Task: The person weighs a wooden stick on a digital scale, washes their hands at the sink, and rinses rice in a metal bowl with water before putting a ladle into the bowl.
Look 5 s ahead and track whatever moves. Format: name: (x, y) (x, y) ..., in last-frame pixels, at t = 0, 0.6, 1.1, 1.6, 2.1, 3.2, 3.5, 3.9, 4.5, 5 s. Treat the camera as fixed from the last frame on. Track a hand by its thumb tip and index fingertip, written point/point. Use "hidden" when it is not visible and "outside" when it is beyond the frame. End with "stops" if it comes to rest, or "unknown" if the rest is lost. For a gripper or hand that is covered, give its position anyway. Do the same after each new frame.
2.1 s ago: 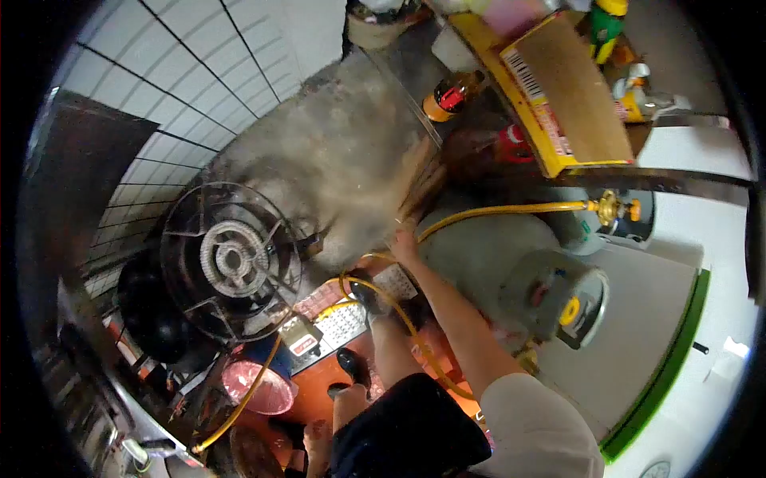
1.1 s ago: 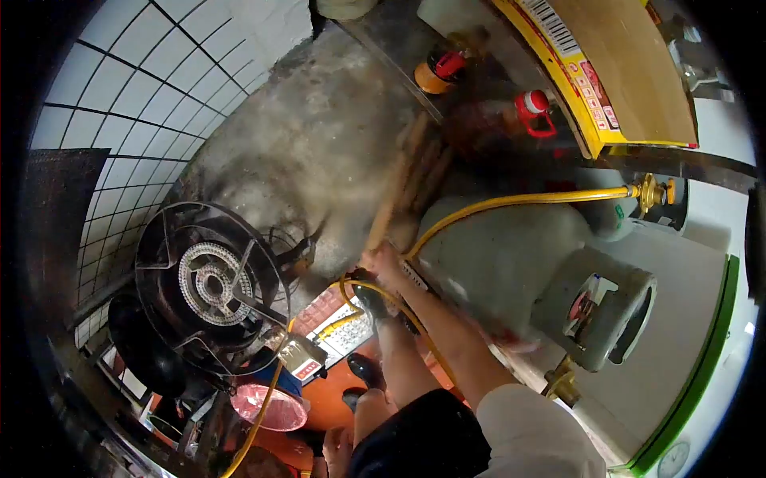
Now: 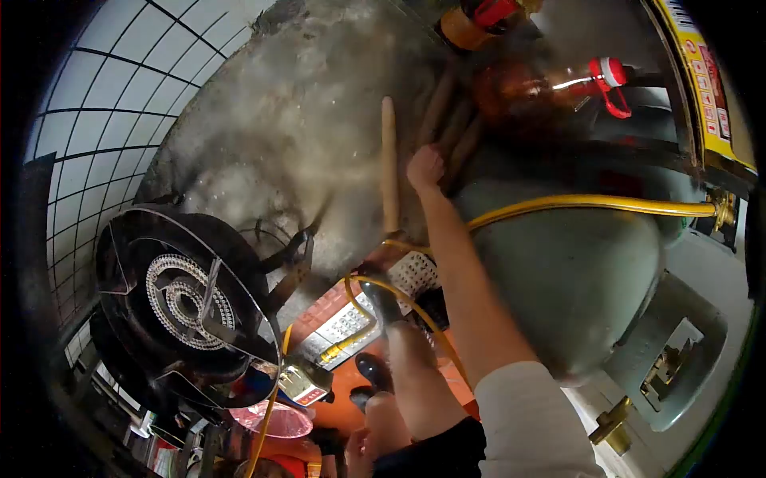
straight brown stick-like yam: (389, 165) (389, 165) (389, 165) (391, 159) (391, 164) (375, 168) (340, 185) stops
long knobby stick-like yam: (434, 117) (410, 158) (360, 173) (364, 174) (364, 174) (364, 174) (364, 174) (370, 166) (439, 155) (435, 118)
left hand: (368, 444)/(360, 431) (385, 451)/(382, 442) (378, 448)/(376, 437) (387, 439)/(385, 433) (380, 442)/(379, 435) (398, 447)/(394, 435) (405, 438)/(401, 425) (397, 438)/(395, 426) (404, 447)/(401, 435) (410, 428)/(408, 419)
right hand: (411, 159)/(426, 153) (379, 241)/(381, 221) (363, 252)/(374, 232) (387, 212)/(401, 205) (379, 211)/(380, 212) (373, 229)/(380, 221) (351, 238)/(362, 227) (371, 227)/(381, 220) (415, 202)/(434, 199) (417, 145)/(434, 142)

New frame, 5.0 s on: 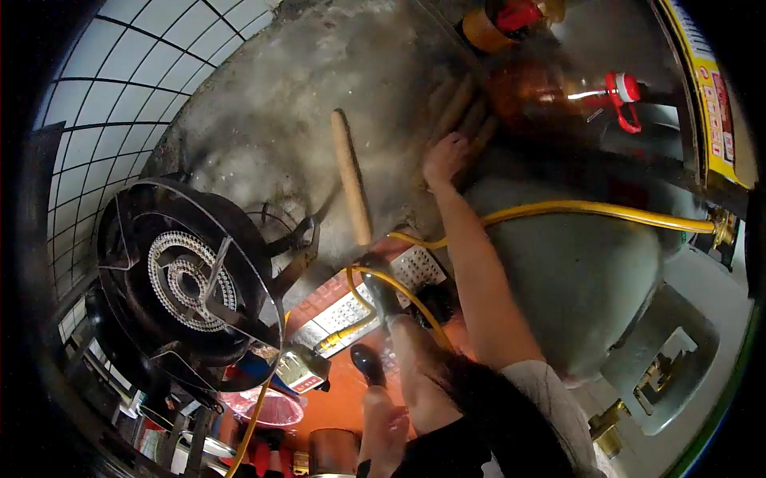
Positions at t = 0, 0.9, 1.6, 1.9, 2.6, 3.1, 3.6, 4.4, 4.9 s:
straight brown stick-like yam: (351, 177) (422, 443) outside outside outside outside outside outside outside
left hand: (406, 420)/(405, 411) outside unknown
right hand: (430, 141)/(446, 140) (422, 467)/(411, 453) outside outside outside outside outside outside outside

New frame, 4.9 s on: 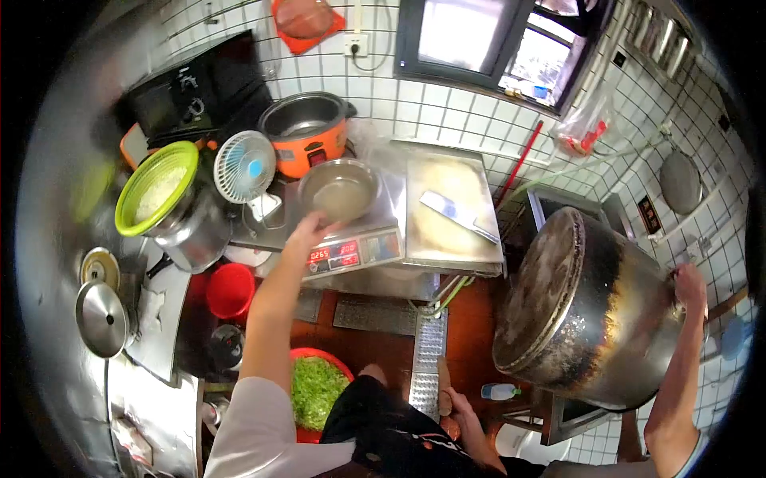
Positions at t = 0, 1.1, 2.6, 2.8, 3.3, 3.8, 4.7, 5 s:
straight brown stick-like yam: (444, 388) (425, 339) (435, 344) (436, 353) (447, 375) (444, 384) (436, 375) (429, 352)
shallow metal bowl: (339, 192) (362, 166) (432, 160) stops
left hand: (326, 213)/(329, 210) (331, 181)/(334, 183) (365, 156)/(367, 155) (356, 229)/(358, 218) (391, 278)/(387, 247) (378, 283)/(366, 251) (374, 279)/(360, 252) (290, 261)/(312, 266)
right hand: (445, 388)/(441, 395) (426, 342)/(419, 349) (439, 355)/(434, 362) (440, 364)/(436, 371) (450, 384)/(445, 389) (447, 390)/(444, 394) (441, 383)/(437, 389) (437, 370)/(434, 372)

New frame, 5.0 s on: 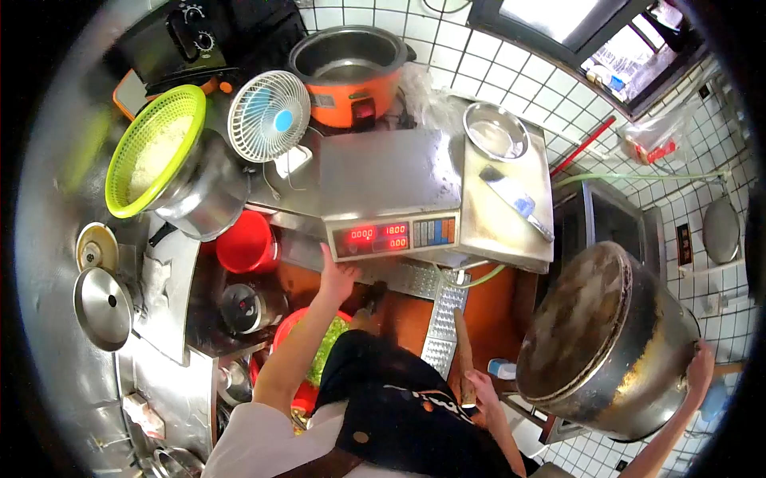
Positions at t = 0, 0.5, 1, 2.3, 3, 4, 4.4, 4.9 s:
straight brown stick-like yam: (464, 356) (420, 198) (373, 147) (387, 151) (388, 146) (393, 157) (387, 155) (383, 153)
left hand: (325, 245)/(348, 246) (307, 225)/(335, 220) (311, 228)/(338, 231) (323, 270)/(324, 275) (362, 146)/(367, 126) (372, 150)/(375, 140) stops
right hand: (468, 374)/(463, 372) (449, 240)/(453, 216) (411, 178)/(413, 157) (438, 171)/(445, 151) (466, 169)/(470, 160) (461, 176)/(464, 165) (416, 170)/(420, 147) (393, 156)/(398, 137)

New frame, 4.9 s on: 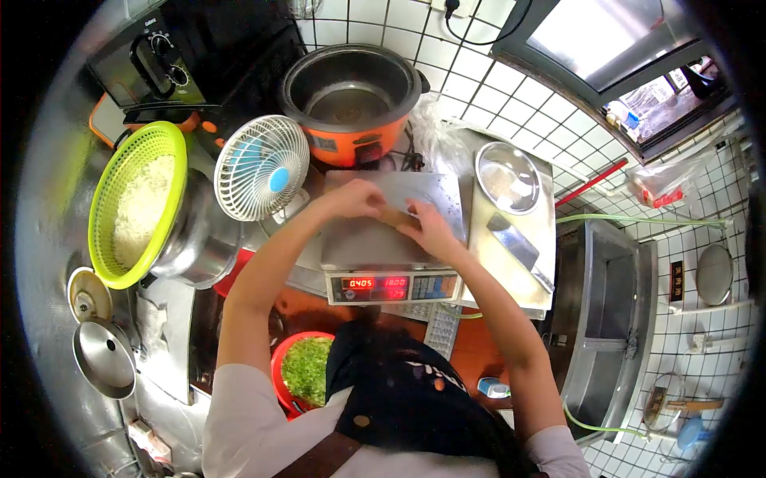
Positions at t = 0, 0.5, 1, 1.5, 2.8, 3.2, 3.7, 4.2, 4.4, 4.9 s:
straight brown stick-like yam: (393, 216) (399, 222) (398, 220) (399, 218) (395, 215) (401, 214) (455, 287) (482, 360) (460, 347) (390, 322)
short broken yam piece: hidden hidden hidden hidden hidden hidden hidden hidden (493, 327) (403, 215)
left hand: (377, 215)/(381, 202) (378, 216)/(380, 203) (376, 211)/(379, 206) (377, 211)/(381, 203) (378, 215)/(378, 207) (387, 216)/(386, 207) (446, 298)/(446, 282) (481, 369)/(479, 354) (467, 362)/(462, 346) (399, 333)/(390, 320)
right hand: (405, 227)/(412, 202) (464, 203)/(453, 205) (469, 210)/(459, 213) (473, 211)/(464, 213) (394, 228)/(398, 209) (402, 228)/(404, 207) (449, 300)/(463, 286) (487, 366)/(499, 358) (487, 332)/(497, 325) (351, 213)/(365, 186)

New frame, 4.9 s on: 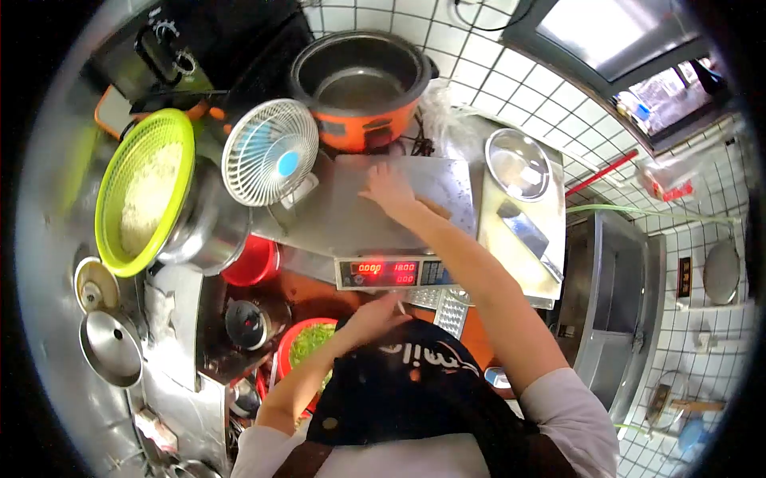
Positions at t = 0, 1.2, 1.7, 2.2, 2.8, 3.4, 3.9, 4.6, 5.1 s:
straight brown stick-like yam: (399, 307) (385, 299) (444, 291) (545, 345) (515, 338) (476, 474) outside outside outside
left hand: (408, 319)/(398, 305) (394, 311)/(383, 297) (452, 297)/(448, 291) (569, 325)/(563, 332) (536, 330)/(532, 327) outside/(491, 474) outside outside outside
right hand: (361, 197)/(375, 171) (380, 198)/(394, 159) (456, 223)/(474, 200) (548, 361)/(551, 356) (525, 340)/(536, 334) (472, 477)/(471, 476) outside outside outside

